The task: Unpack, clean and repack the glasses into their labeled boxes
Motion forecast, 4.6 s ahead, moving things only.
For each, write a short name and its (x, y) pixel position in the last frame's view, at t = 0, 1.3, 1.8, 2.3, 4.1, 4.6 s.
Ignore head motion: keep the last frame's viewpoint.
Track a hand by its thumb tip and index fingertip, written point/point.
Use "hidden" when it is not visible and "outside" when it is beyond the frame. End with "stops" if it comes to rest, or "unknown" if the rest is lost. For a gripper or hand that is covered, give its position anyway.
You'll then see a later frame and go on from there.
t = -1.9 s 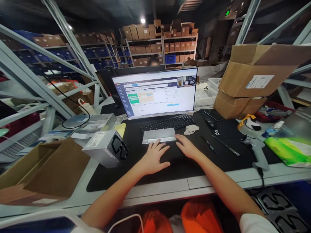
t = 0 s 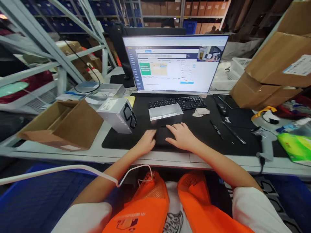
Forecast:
black glasses case: (163, 136) (166, 133) (168, 131) (169, 129) (169, 120) (167, 106)
grey pouch with blue drawstring: hidden hidden hidden (168, 133) hidden (194, 114)
left hand: (152, 136)/(158, 130) (170, 143)/(166, 141) (165, 141)/(163, 144) (166, 138)/(164, 129) (161, 131)/(152, 134) (164, 114)/(159, 112)
right hand: (163, 141)/(163, 127) (167, 136)/(170, 138) unknown

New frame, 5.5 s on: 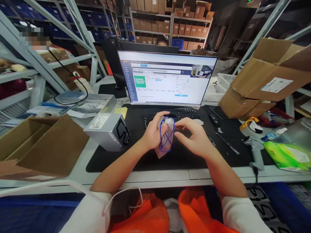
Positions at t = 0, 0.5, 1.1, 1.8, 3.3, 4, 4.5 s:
grey pouch with blue drawstring: (165, 137) (166, 136) (173, 137) (167, 140) (164, 141) (180, 119) (165, 118)
white protective sleeve: hidden hidden hidden hidden hidden (198, 104) (207, 109)
left hand: (166, 125)/(169, 114) (163, 125)/(168, 126) (159, 120)/(156, 121) (167, 128)/(172, 125) (170, 129)/(172, 128) (169, 127)/(169, 124) (151, 116)/(153, 114)
right hand: (177, 132)/(174, 127) (176, 130)/(177, 131) (178, 129)/(180, 131) (174, 128)/(170, 126) (174, 133)/(171, 129) (199, 101)/(197, 104) (232, 98)/(228, 103)

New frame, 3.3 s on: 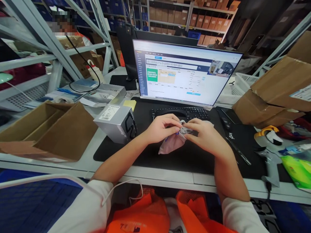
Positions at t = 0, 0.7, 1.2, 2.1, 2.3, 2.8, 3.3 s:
grey pouch with blue drawstring: (173, 141) (192, 120) (175, 116) (182, 121) (184, 123) stops
white protective sleeve: hidden (215, 106) (224, 113) (192, 116) (183, 111) (182, 115) (172, 113)
left hand: (182, 130)/(184, 129) (179, 127)/(179, 123) (160, 112)/(162, 110) (181, 118)/(178, 116) (168, 106)/(169, 109) (169, 105)/(167, 109) (156, 112)/(160, 111)
right hand: (184, 134)/(181, 130) (217, 103)/(214, 106) (259, 104)/(253, 109) (224, 104)/(217, 106) (216, 106)/(210, 108) (195, 119)/(191, 111) (221, 108)/(217, 108)

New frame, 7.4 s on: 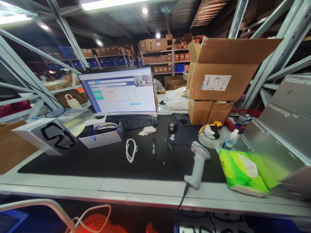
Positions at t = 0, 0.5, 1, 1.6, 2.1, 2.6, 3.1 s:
white protective sleeve: (96, 122) (96, 122) (96, 122) (88, 124) (105, 125) (100, 126) (98, 125)

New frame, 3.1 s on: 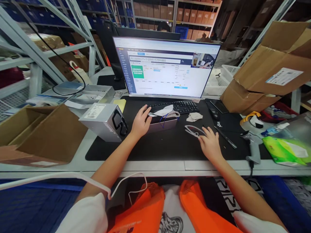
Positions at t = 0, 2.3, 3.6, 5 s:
silver-framed glasses: (195, 131) (148, 101) (160, 110) (164, 115)
light grey cleaning cloth: (194, 117) (196, 112) (173, 121) (173, 121)
left hand: (150, 117)/(150, 108) (146, 100)/(146, 93) (160, 112)/(165, 102) (163, 116)/(165, 115)
right hand: (200, 138)/(198, 140) (200, 104)/(201, 105) (169, 111)/(172, 116) (166, 116)/(172, 121)

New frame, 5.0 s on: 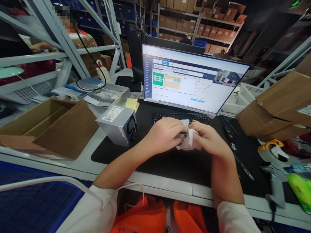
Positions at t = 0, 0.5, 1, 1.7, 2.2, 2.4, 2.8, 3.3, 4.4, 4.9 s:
silver-framed glasses: (185, 131) (184, 119) (189, 117) (189, 121) (186, 119) (187, 119) (189, 117) (183, 117) (183, 120) (185, 118)
light grey cleaning cloth: (190, 137) (192, 126) (191, 123) (199, 127) (191, 126) (191, 124) (191, 125) (224, 116) (190, 133) (221, 120)
left hand: (183, 133)/(187, 132) (176, 122)/(177, 118) (182, 123)/(185, 113) (179, 123)/(185, 116) (180, 122)/(185, 114) (179, 122)/(184, 114) (176, 122)/(183, 113) (170, 119)/(180, 109) (183, 132)/(192, 130) (176, 117)/(173, 107)
right hand: (188, 134)/(192, 140) (200, 117)/(203, 122) (183, 125)/(178, 127) (202, 122)/(195, 122) (191, 123)/(186, 127) (192, 122)/(190, 125) (186, 123)/(182, 124) (234, 116)/(216, 127) (192, 139)/(195, 143) (235, 119)/(225, 125)

